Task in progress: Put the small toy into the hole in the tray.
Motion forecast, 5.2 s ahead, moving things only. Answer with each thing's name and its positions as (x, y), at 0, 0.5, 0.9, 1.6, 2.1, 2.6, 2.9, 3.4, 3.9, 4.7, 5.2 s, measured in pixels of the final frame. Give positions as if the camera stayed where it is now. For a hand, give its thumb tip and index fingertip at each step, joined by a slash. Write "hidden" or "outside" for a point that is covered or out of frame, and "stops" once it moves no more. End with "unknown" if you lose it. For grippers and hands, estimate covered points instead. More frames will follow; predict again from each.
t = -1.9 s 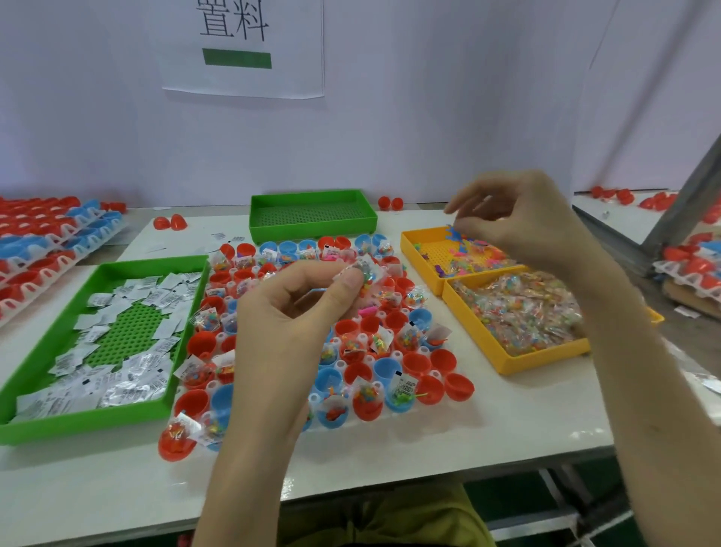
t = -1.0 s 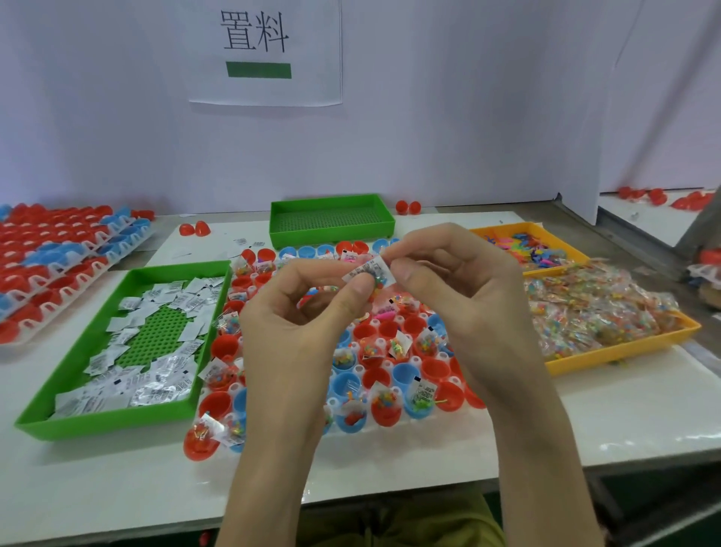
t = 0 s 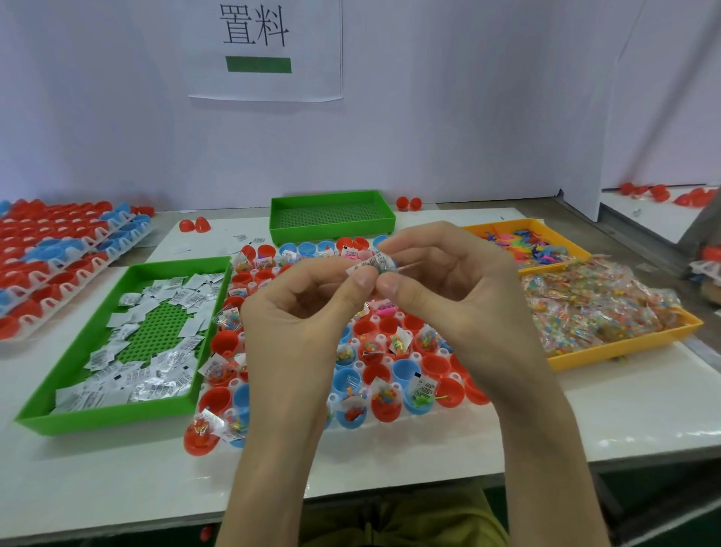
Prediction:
clear toy packet with white label: (375, 266) (383, 270) (457, 307) (454, 375) (449, 380) (451, 383) (445, 382) stops
left hand: (370, 270)/(373, 256) (379, 291)/(379, 268) (457, 354)/(436, 264) (464, 383)/(467, 293) (466, 386)/(471, 313) (470, 382)/(482, 331) (466, 387)/(479, 354) (463, 384)/(484, 345) (380, 326)/(393, 289) (184, 332)/(187, 324) (187, 340)/(186, 343)
right hand: (376, 278)/(380, 249) (390, 279)/(386, 247) (467, 307)/(462, 268) (452, 388)/(438, 297) (446, 391)/(434, 312) (454, 391)/(449, 323) (445, 390)/(439, 329) (451, 390)/(450, 325) (509, 301)/(500, 292) (468, 263)/(475, 262) (453, 272)/(447, 267)

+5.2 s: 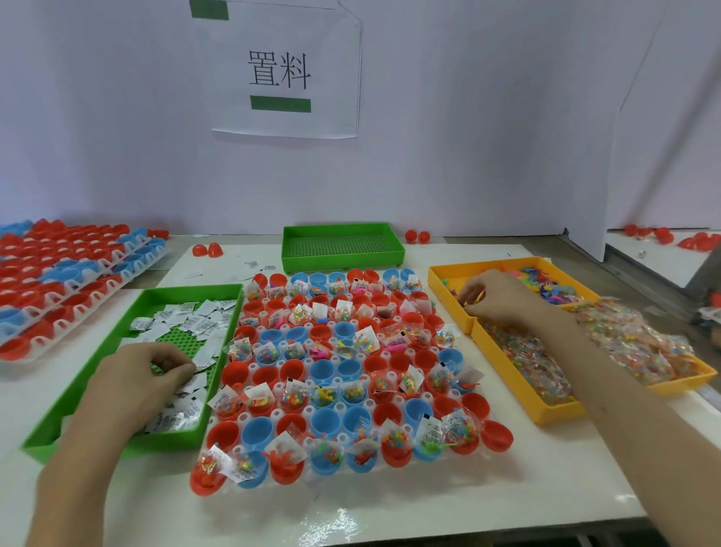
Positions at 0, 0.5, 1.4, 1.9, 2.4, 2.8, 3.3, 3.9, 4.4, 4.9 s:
small blue toy bundled with label and packet: hidden (478, 276) (399, 286) (385, 290) (364, 299) (355, 301) (320, 302) (361, 311) (389, 310) (394, 313)
left hand: (196, 368)/(196, 372) (127, 329)/(138, 323) (365, 291)/(369, 279) (259, 294)/(257, 278) (297, 298)/(301, 289) (347, 306)/(347, 295) (305, 304)/(310, 298) (347, 313)/(351, 305) (377, 312)/(378, 303) (385, 322)/(386, 299)
right hand: (462, 308)/(456, 303) (480, 275)/(479, 278) (403, 285)/(403, 268) (394, 285)/(396, 266) (375, 295)/(378, 278) (370, 299)/(363, 289) (487, 336)/(485, 329) (504, 318)/(514, 304) (399, 308)/(399, 294) (396, 315)/(412, 284)

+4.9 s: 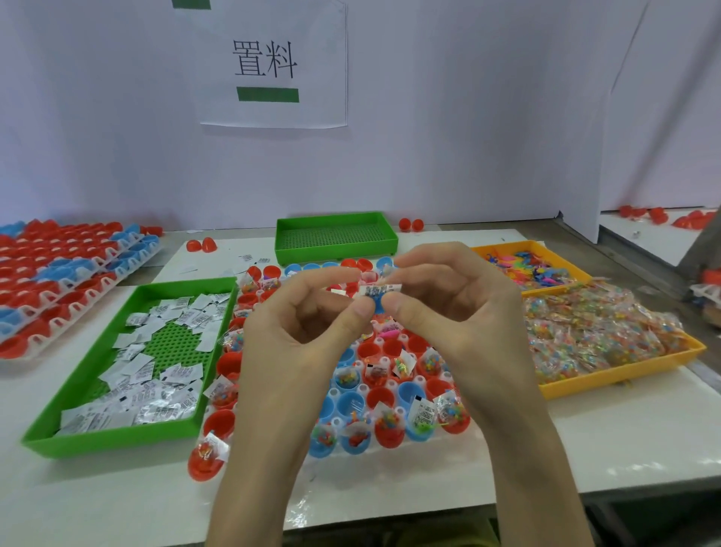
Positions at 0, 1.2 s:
small blue toy bundled with label and packet: (379, 295) (492, 408)
left hand: (369, 304)/(370, 282) (491, 398)/(481, 312)
right hand: (382, 298)/(396, 266) (488, 408)/(477, 345)

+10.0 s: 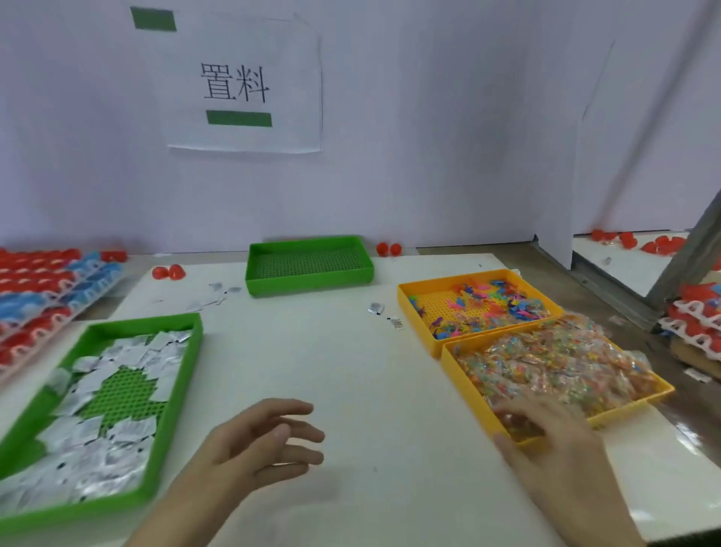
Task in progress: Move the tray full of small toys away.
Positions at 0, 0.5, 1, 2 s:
left hand: (287, 433)/(311, 415) (126, 463)/(141, 421) (179, 425)/(194, 396) (124, 391)/(143, 376)
right hand: (488, 441)/(489, 417) (473, 404)/(470, 386) (348, 343)/(337, 336) (46, 311)/(56, 315)

